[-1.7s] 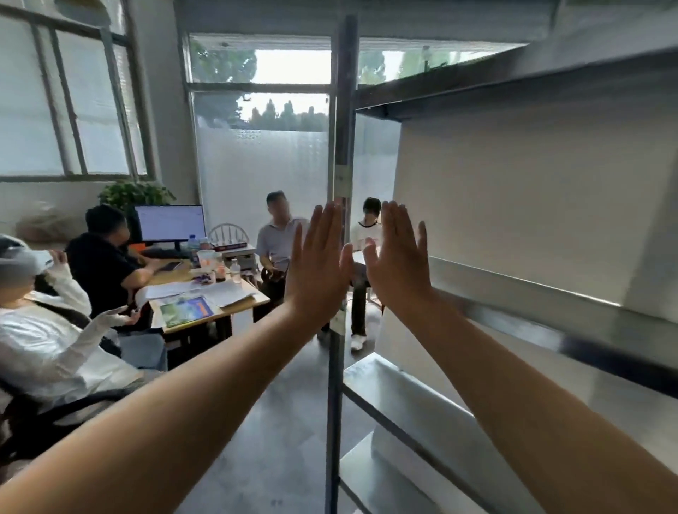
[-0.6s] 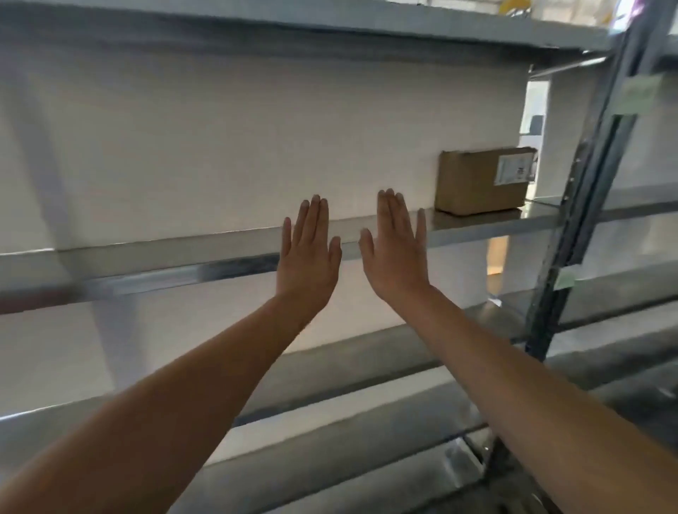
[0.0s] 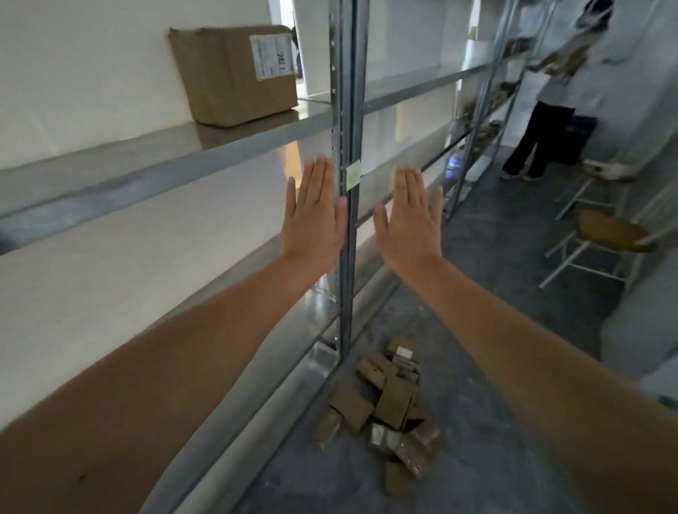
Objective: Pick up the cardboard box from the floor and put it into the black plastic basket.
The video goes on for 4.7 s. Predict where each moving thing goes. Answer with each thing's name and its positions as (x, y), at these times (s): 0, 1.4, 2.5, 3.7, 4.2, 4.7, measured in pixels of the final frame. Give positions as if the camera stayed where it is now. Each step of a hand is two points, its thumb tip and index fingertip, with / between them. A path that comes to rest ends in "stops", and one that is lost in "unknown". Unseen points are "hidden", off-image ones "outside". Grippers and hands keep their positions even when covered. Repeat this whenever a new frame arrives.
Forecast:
small oblong cardboard box with handwritten characters on its label: (411, 454) (411, 454) (425, 423) (401, 215) (200, 306) outside
left hand: (339, 197)/(326, 160) (452, 322)/(447, 306) (410, 409)/(409, 410) (373, 207)/(369, 201) (143, 343)/(117, 335) unknown
right hand: (381, 203)/(404, 166) (493, 348)/(508, 338) (445, 425)/(443, 432) (417, 216)/(415, 205) (234, 269)/(240, 271) unknown

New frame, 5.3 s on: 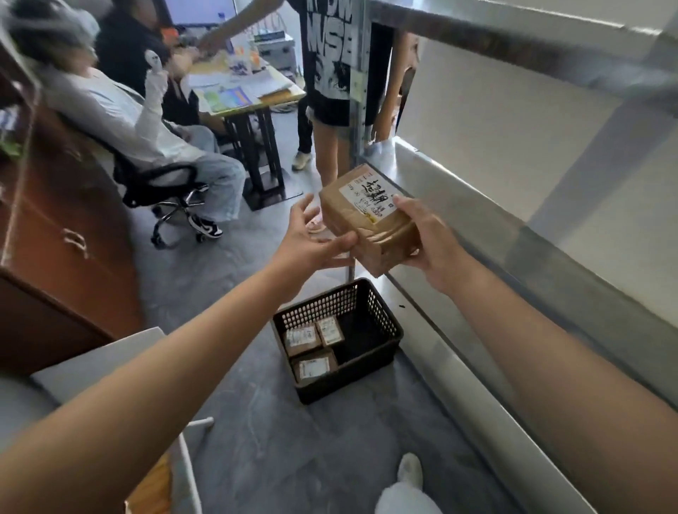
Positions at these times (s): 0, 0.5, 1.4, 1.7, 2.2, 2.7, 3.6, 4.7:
small oblong cardboard box with handwritten characters on its label: (371, 217) (395, 196) (356, 262) (351, 296) (353, 337) (342, 349) (340, 282) hidden
left hand: (355, 239)/(326, 199) (366, 208)/(358, 210) (338, 273)/(338, 272) (339, 308)/(337, 311) (346, 349)/(343, 347) (348, 358)/(338, 358) (309, 235)/(302, 226) outside
right hand: (392, 199)/(383, 205) (400, 171)/(413, 190) (362, 259)/(375, 264) (358, 293)/(363, 290) (364, 338)/(360, 329) (350, 352)/(354, 345) (322, 236)/(322, 222) outside

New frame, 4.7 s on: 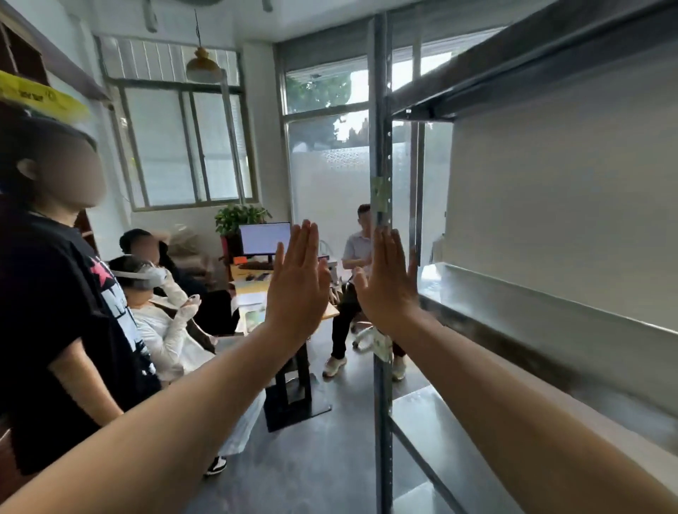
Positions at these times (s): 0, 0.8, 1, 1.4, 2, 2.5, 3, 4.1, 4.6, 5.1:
left hand: (320, 260)/(310, 225) outside unknown
right hand: (357, 264)/(381, 222) outside unknown

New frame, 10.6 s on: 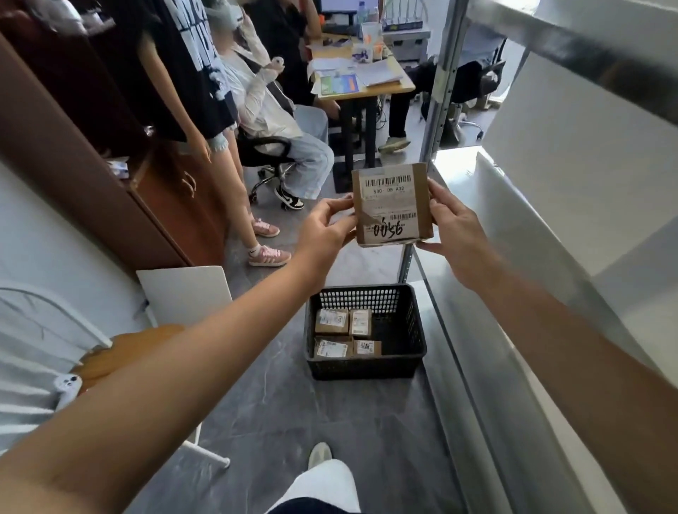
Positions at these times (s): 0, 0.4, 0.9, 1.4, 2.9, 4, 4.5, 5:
small square cardboard box with label marked 9500: (392, 205) (358, 178) (364, 158) (370, 139) (381, 264) (382, 317) (382, 304) (382, 304)
left hand: (357, 215)/(355, 205) (330, 185)/(329, 178) (337, 165)/(337, 160) (347, 145)/(346, 140) (363, 265)/(366, 260) (373, 327)/(375, 317) (371, 299)/(375, 287) (358, 177)/(355, 158)
right hand: (433, 201)/(420, 177) (390, 174)/(379, 155) (393, 153)/(384, 137) (397, 132)/(388, 120) (397, 265)/(393, 256) (387, 323)/(393, 314) (370, 309)/(382, 301) (371, 183)/(378, 163)

